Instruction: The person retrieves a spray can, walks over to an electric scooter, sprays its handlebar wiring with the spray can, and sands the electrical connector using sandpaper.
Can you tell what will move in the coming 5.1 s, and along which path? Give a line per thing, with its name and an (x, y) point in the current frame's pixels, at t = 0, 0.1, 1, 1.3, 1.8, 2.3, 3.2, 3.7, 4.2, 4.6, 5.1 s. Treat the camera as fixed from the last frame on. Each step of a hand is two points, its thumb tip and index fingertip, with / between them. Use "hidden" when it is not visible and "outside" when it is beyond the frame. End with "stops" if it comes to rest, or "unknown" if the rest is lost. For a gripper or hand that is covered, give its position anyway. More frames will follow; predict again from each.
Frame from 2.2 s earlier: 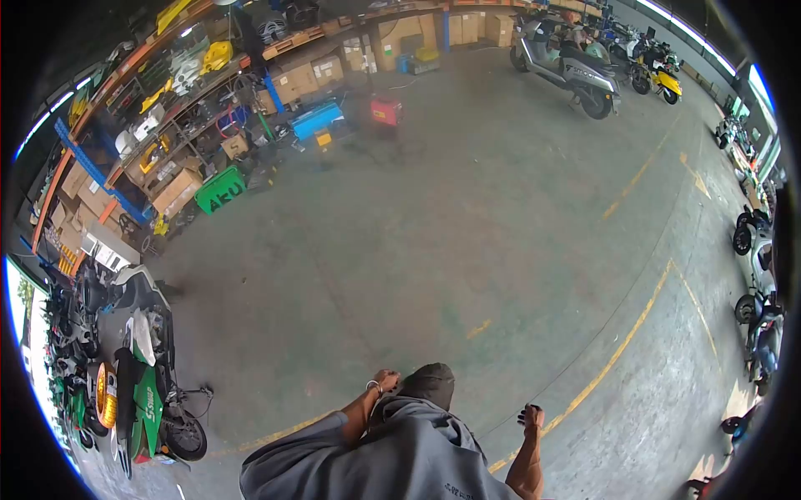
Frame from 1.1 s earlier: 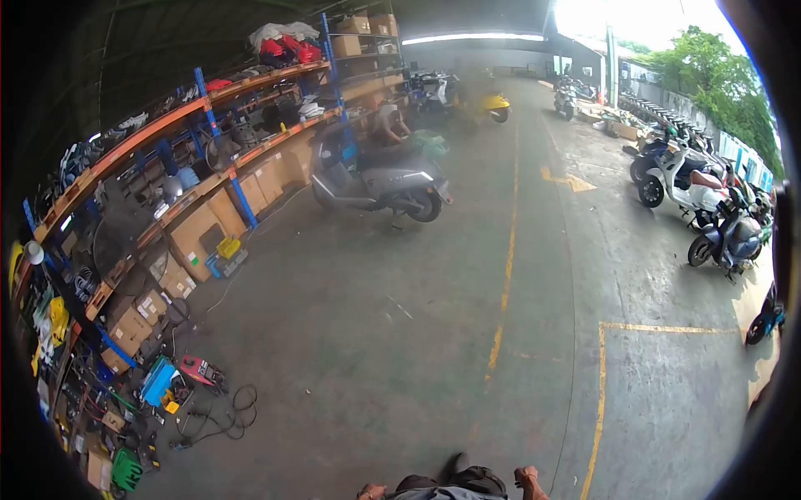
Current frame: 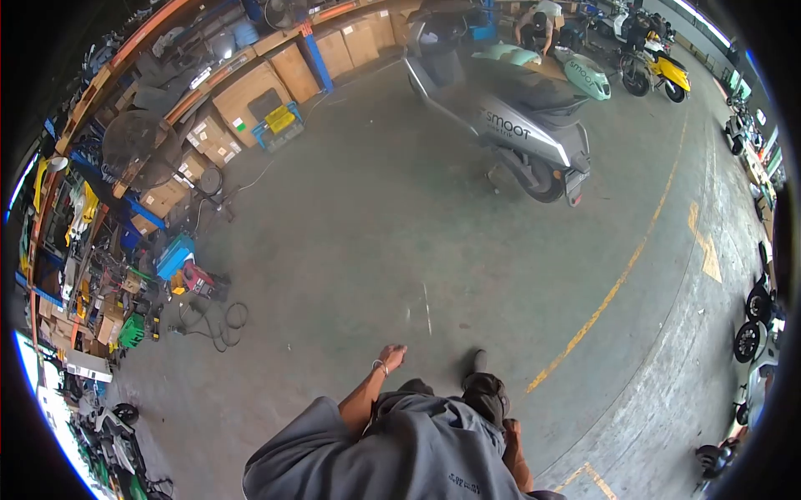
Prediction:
small piece of reddish-brown sandpaper: hidden hidden hidden hidden hidden hidden (347, 73) (352, 66) (368, 35) (390, 21) (436, 16)
left hand: (406, 351)/(403, 357) (416, 332)/(415, 339) (374, 154)/(377, 160) (358, 143)/(360, 150) (335, 126)/(334, 130) (319, 66)/(320, 68) (349, 74)/(345, 75) (354, 64)/(350, 68) (368, 35)/(367, 40) (389, 21)/(390, 24) (437, 14)/(435, 16)
right hand: (504, 419)/(500, 420) (528, 380)/(525, 382) (467, 172)/(469, 176) (436, 125)/(438, 129) (391, 80)/(392, 83) (366, 70)/(368, 73) (349, 75)/(348, 78) (353, 61)/(352, 64) (372, 31)/(370, 34) (391, 19)/(392, 22) (436, 15)/(439, 18)

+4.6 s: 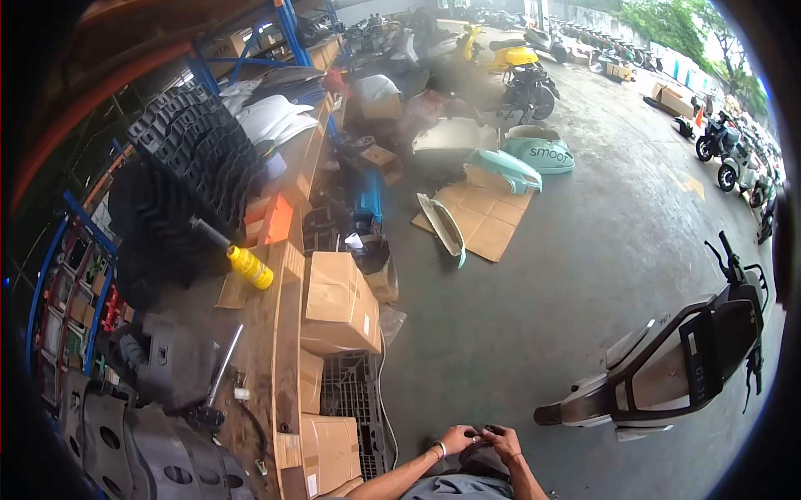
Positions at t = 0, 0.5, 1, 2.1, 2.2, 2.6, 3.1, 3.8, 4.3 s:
small piece of reddish-brown sandpaper: (478, 434) (545, 304) (600, 222) (641, 130) (640, 125) (636, 106) (612, 85) (571, 91) (598, 91)
left hand: (482, 438)/(477, 434) (546, 298)/(546, 305) (599, 220)/(602, 224) (641, 128)/(642, 131) (640, 124)/(639, 127) (635, 105)/(635, 109) (611, 85)/(611, 86) (570, 91)/(568, 92) (596, 92)/(598, 93)
right hand: (484, 432)/(484, 430) (553, 303)/(552, 303) (609, 216)/(606, 218) (644, 127)/(645, 132) (642, 123)/(643, 128) (637, 104)/(637, 107) (613, 83)/(613, 86) (552, 64)/(551, 67) (513, 88)/(512, 88)

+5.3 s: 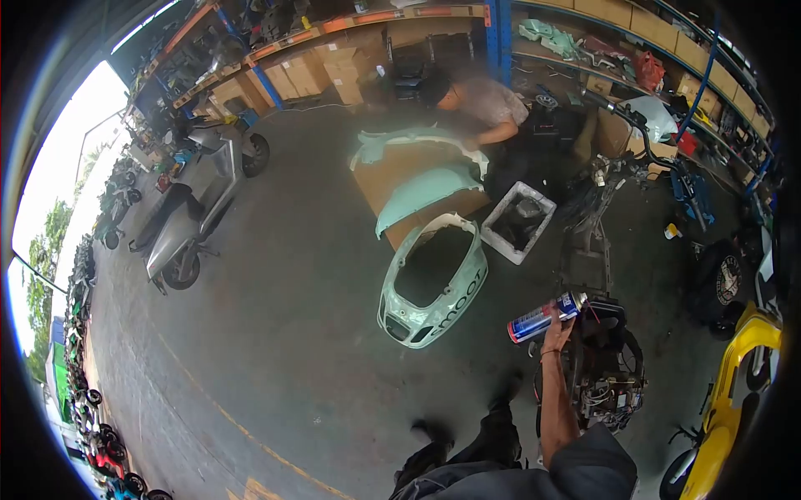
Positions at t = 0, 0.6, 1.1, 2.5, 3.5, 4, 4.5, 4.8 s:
spray can with red straw: (546, 317) (399, 275) (363, 210) (144, 278) (121, 308) (108, 304) (109, 313) (99, 299)
small piece of reddish-brown sandpaper: hidden (280, 430) hidden (159, 364) (120, 361) (117, 363) (100, 345) (102, 340)
left hand: (367, 497)/(373, 499) (281, 431)/(279, 426) (257, 413)/(260, 413) (157, 365)/(160, 366) (119, 359)/(121, 361) (116, 361)/(118, 363) (100, 344)/(101, 345) (102, 339)/(103, 340)
right hand: (553, 306)/(562, 303) (406, 261)/(412, 261) (352, 187)/(382, 208) (140, 283)/(145, 270) (118, 308)/(122, 299) (106, 304)/(107, 297) (108, 316)/(110, 310) (98, 299)/(100, 294)

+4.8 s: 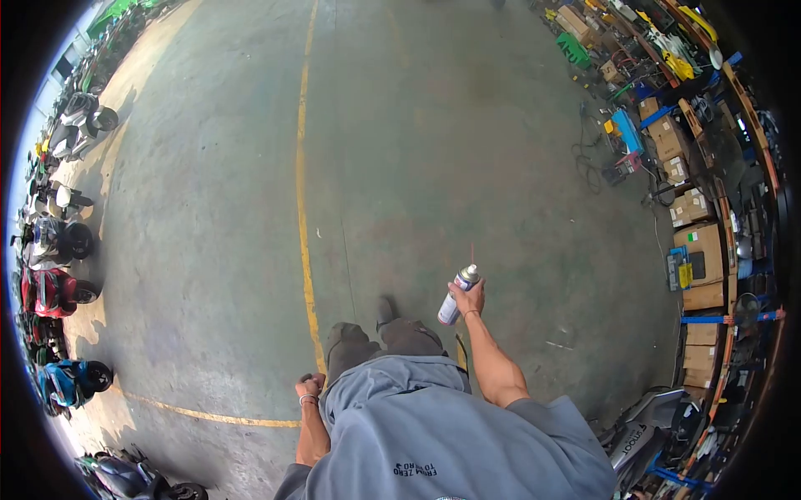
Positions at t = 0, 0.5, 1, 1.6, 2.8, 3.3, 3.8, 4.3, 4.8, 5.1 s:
spray can with red straw: (458, 295) (407, 165) (366, 104) outside outside outside outside outside outside outside
small piece of reddish-brown sandpaper: (308, 379) (262, 215) (253, 97) hidden hidden outside outside outside outside outside
left hand: (315, 380)/(312, 375) (267, 250)/(266, 249) (253, 95)/(252, 97) (257, 55)/(256, 58) outside outside outside outside outside outside
right hand: (450, 285)/(476, 280) (396, 156)/(424, 153) (354, 99)/(375, 104) outside outside outside outside outside outside outside

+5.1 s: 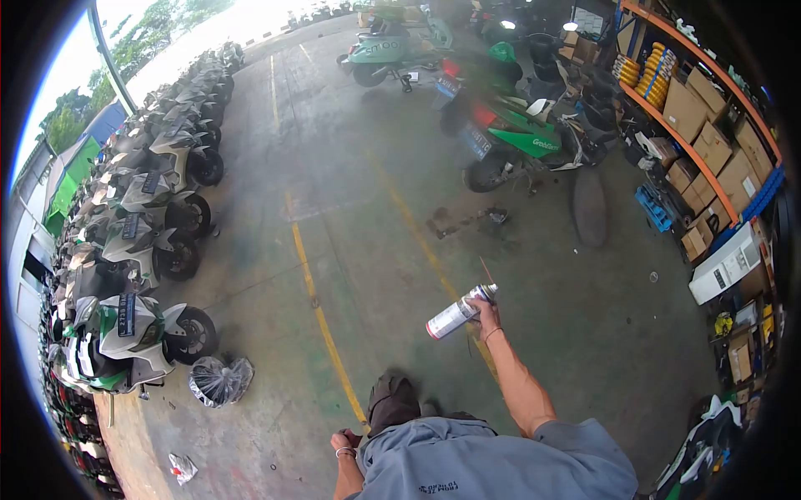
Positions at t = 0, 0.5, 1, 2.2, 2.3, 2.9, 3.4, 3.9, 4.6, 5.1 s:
spray can with red straw: (459, 312) (407, 153) (402, 96) (410, 37) (413, 33) (423, 13) (429, 8) stops
small piece of reddish-brown sandpaper: (352, 437) (326, 287) (330, 202) (369, 72) (373, 68) (398, 29) hidden hidden hidden hidden
left hand: (341, 432)/(349, 427) (320, 280)/(327, 279) (330, 196)/(333, 199) (372, 70)/(371, 74) (376, 66)/(375, 70) (401, 27)/(399, 31) (423, 16)/(419, 18) stops
right hand: (470, 304)/(471, 299) (428, 137)/(424, 136) (406, 86)/(415, 84) (412, 33)/(421, 32) (415, 30)/(424, 29) (423, 12)/(428, 8) stops

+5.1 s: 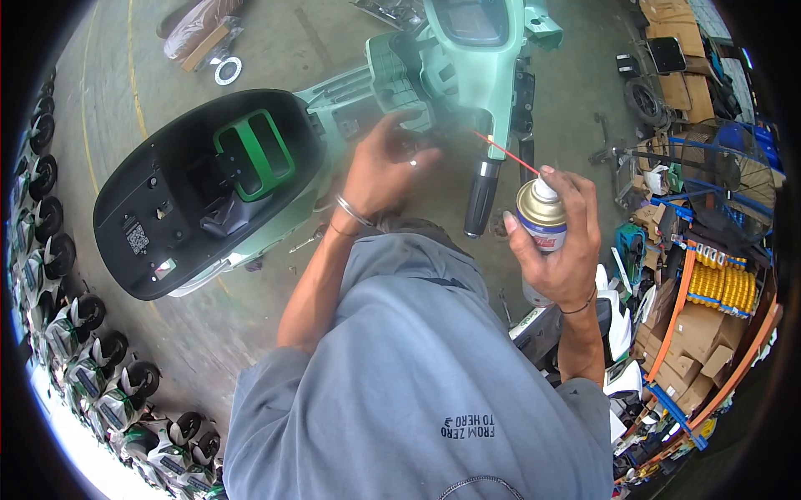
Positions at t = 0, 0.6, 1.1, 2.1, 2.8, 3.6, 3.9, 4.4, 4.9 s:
spray can with red straw: (544, 225) (526, 231) (520, 229) (548, 241) (514, 234) (505, 230) (503, 228) (503, 231) (510, 236)
black wiring with electrical connector: (427, 131) (432, 147) (437, 149) (427, 138) (430, 142) stops
left hand: (438, 155)/(419, 122) (434, 167)/(434, 138) (428, 165)/(434, 146) (421, 132)/(419, 130) (419, 138)/(418, 135) (426, 142)/(420, 134) stops
right hand: (516, 221)/(545, 170) (508, 241)/(518, 182) (501, 237)/(502, 177) (526, 240)/(555, 181) (491, 234)/(507, 177) (484, 231)/(497, 176) (483, 230)/(497, 176) (486, 231)/(500, 178) (488, 234)/(507, 179)

